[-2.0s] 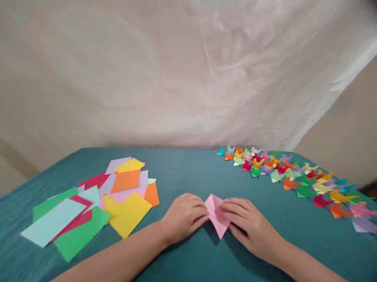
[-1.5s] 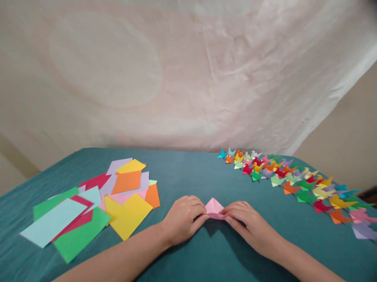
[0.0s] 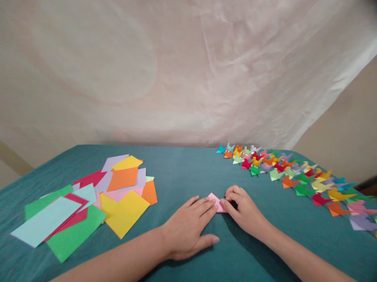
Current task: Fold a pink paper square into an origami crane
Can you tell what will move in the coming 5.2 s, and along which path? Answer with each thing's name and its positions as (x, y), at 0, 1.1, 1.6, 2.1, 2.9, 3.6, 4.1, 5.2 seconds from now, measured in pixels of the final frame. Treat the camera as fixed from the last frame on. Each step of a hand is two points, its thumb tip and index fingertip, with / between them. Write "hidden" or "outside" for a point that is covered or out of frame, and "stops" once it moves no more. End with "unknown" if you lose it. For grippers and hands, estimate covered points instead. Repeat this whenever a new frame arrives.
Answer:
right hand: (223, 201)/(227, 208) (221, 204)/(212, 198) (220, 204)/(211, 196) (221, 203)/(211, 195) (225, 222)/(215, 213) (232, 218)/(222, 215) (244, 216)/(236, 217) (230, 220)/(218, 211)

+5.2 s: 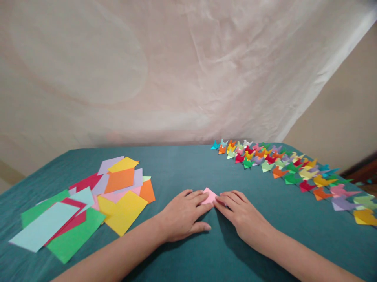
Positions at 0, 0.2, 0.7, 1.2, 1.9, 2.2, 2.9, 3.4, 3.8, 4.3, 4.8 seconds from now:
pink origami paper square: (209, 197) (209, 198) (207, 199) (208, 199) (209, 198) (205, 199) (213, 205) (209, 203) stops
left hand: (213, 231)/(215, 206) (213, 229)/(211, 207) (206, 226)/(198, 210) (202, 226)/(198, 206) (198, 199)/(193, 203) (198, 196)/(195, 203) (195, 204)/(214, 196) (200, 205)/(203, 208) (200, 206)/(204, 207) (204, 215)/(206, 214) (202, 207)/(201, 213)
right hand: (225, 212)/(213, 205) (225, 212)/(213, 204) (222, 212)/(213, 205) (230, 208)/(227, 208) (230, 197)/(224, 195) (217, 201)/(212, 189) (222, 207)/(215, 209) (223, 206)/(215, 208) (220, 204)/(215, 207) (217, 212)/(217, 213) (219, 199)/(220, 209)

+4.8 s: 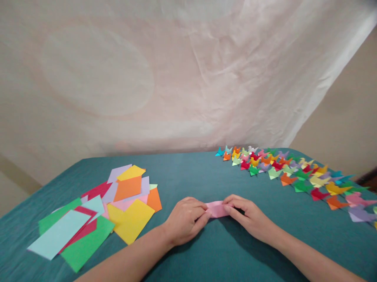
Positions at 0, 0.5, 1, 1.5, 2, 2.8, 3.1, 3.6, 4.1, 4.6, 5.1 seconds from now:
left hand: (209, 216)/(209, 222) (234, 270)/(230, 224) (232, 266)/(226, 219) (230, 262)/(224, 219) (228, 256)/(224, 214) (223, 250)/(222, 211) (224, 250)/(222, 211) (224, 250)/(222, 212) (219, 241)/(217, 209) (220, 247)/(217, 210) (221, 250)/(217, 210)
right hand: (227, 207)/(228, 218) (222, 205)/(223, 212) (223, 203)/(225, 207) (221, 203)/(220, 205) (219, 199)/(219, 203) (219, 197)/(219, 201) (222, 202)/(218, 205) (230, 213)/(217, 208) stops

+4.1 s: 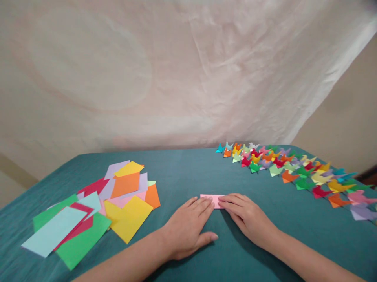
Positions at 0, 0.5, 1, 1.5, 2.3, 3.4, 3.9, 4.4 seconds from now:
left hand: (219, 239)/(217, 206) (220, 246)/(217, 208) (220, 249)/(217, 207) (221, 250)/(218, 207) (219, 246)/(217, 208) (221, 243)/(221, 210) (218, 234)/(214, 209) (212, 226)/(205, 210)
right hand: (230, 209)/(219, 207) (230, 209)/(218, 206) (229, 212)/(218, 206) (229, 216)/(216, 207) (231, 218)/(216, 209) (232, 215)/(220, 209) (228, 215)/(221, 211) (229, 213)/(221, 211)

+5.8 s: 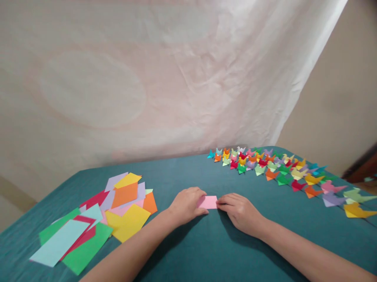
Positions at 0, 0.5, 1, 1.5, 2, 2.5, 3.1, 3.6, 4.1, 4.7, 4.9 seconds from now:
pink origami paper square: (207, 202) (209, 205) (215, 208) (217, 209) (214, 209) (209, 208) (209, 209) (208, 206) stops
left hand: (209, 213)/(208, 197) (208, 213)/(209, 194) (210, 208)/(218, 202) (213, 216)/(220, 202) (209, 213)/(208, 216) (201, 212)/(203, 216) (203, 217)/(202, 216) (200, 208)/(201, 209) (222, 243)/(219, 213) (221, 243)/(218, 213) unknown
right hand: (225, 207)/(217, 209) (229, 200)/(216, 192) (223, 204)/(214, 198) (224, 206)/(221, 204) (226, 207)/(221, 209) (225, 210)/(215, 212) (222, 208)/(214, 212) (218, 201)/(222, 210) (217, 200)/(220, 207) (217, 201)/(220, 204) (217, 201)/(218, 203)

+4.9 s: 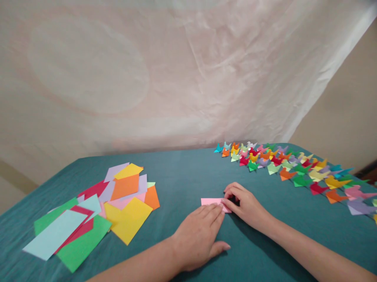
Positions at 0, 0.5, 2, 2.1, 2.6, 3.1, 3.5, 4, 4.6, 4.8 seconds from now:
right hand: (226, 200)/(227, 203) (227, 200)/(225, 203) (227, 200)/(225, 203) (227, 200)/(225, 203) (237, 198)/(227, 198) (232, 203)/(219, 203) (231, 203)/(220, 203) (226, 213)/(217, 213) (225, 218)/(218, 216) (225, 220)/(219, 217)

